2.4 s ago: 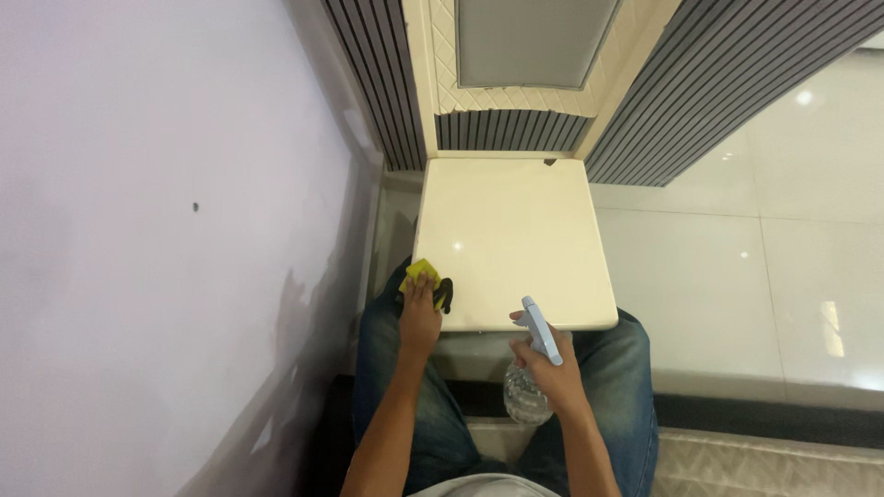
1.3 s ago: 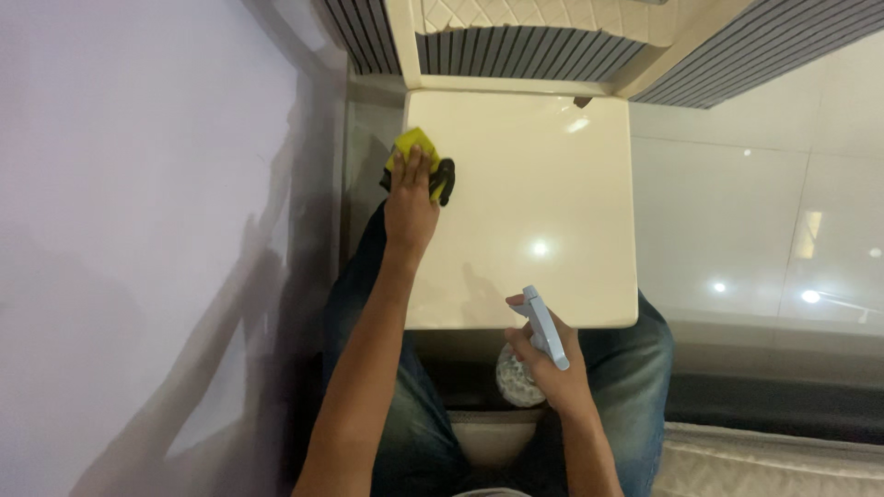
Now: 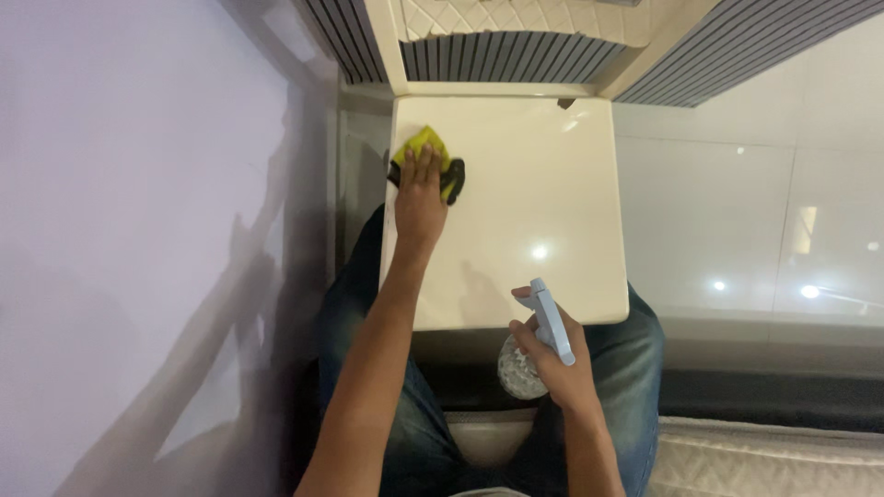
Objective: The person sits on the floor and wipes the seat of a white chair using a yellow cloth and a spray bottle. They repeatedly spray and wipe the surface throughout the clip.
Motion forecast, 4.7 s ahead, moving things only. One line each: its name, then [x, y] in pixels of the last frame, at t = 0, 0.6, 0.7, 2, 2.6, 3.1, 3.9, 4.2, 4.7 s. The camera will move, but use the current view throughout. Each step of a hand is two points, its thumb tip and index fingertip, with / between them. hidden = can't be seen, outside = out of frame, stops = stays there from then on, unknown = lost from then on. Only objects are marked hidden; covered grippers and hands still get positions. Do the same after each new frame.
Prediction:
yellow and black cloth: [425, 162] [439, 229] [440, 234] [420, 297] [394, 283] [391, 259] [397, 216] [402, 192] [410, 136]
clear spray bottle with blue trigger: [532, 351] [535, 378] [535, 382] [529, 423] [533, 415] [535, 409] [526, 369] [527, 352] [531, 332]
left hand: [437, 190]/[436, 152] [445, 255]/[449, 220] [446, 262]/[449, 227] [426, 321]/[423, 288] [410, 310]/[396, 275] [402, 285]/[391, 252] [407, 240]/[398, 204] [411, 217]/[403, 179] [419, 161]/[411, 120]
right hand: [513, 326]/[514, 295] [516, 348]/[518, 314] [516, 351]/[518, 317] [503, 388]/[506, 348] [508, 382]/[509, 343] [511, 375]/[513, 338] [503, 340]/[505, 307] [504, 325]/[506, 292] [511, 310]/[512, 281]

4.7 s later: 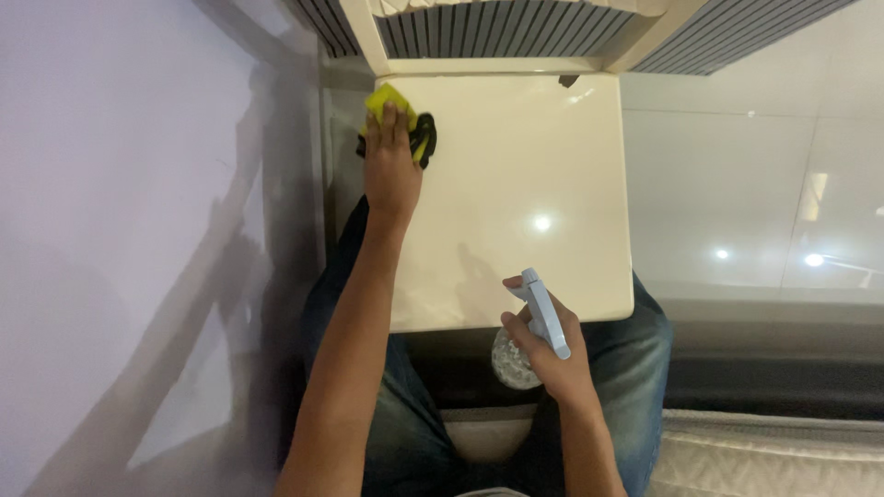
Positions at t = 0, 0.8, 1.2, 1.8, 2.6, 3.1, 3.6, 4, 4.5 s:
yellow and black cloth: [396, 124] [417, 140] [441, 202] [448, 269] [437, 299] [435, 298] [433, 297] [433, 296] [435, 290]
clear spray bottle with blue trigger: [526, 341] [532, 351] [536, 384] [537, 423] [524, 390] [515, 379] [527, 381] [516, 386] [519, 386]
left hand: [408, 151]/[397, 107] [425, 166]/[426, 126] [450, 232]/[451, 193] [450, 293]/[459, 261] [444, 330]/[444, 295] [439, 325]/[444, 294] [439, 327]/[442, 291] [438, 322]/[442, 291] [440, 313]/[444, 283]
right hand: [505, 317]/[507, 285] [513, 326]/[514, 291] [515, 354]/[517, 317] [513, 389]/[518, 347] [503, 355]/[506, 325] [497, 339]/[497, 325] [512, 343]/[513, 322] [499, 346]/[496, 325] [499, 349]/[499, 324]

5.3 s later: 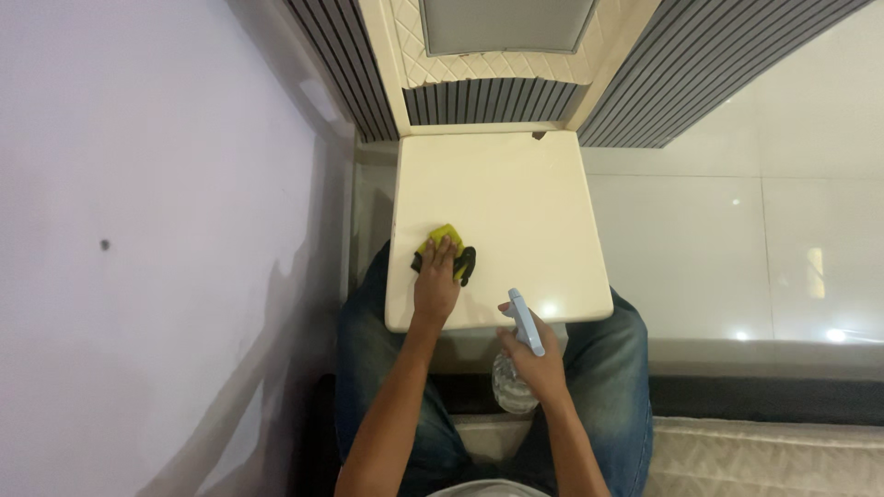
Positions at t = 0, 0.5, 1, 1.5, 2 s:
yellow and black cloth: [443, 253] [440, 207] [414, 165] [409, 176] [410, 229]
clear spray bottle with blue trigger: [518, 360] [520, 343] [523, 328] [527, 329] [524, 351]
left hand: [451, 273]/[453, 243] [450, 230]/[449, 199] [421, 187]/[420, 155] [414, 199]/[413, 164] [415, 251]/[413, 218]
right hand: [500, 332]/[501, 309] [502, 318]/[502, 297] [506, 308]/[506, 287] [509, 307]/[510, 287] [505, 325]/[505, 301]

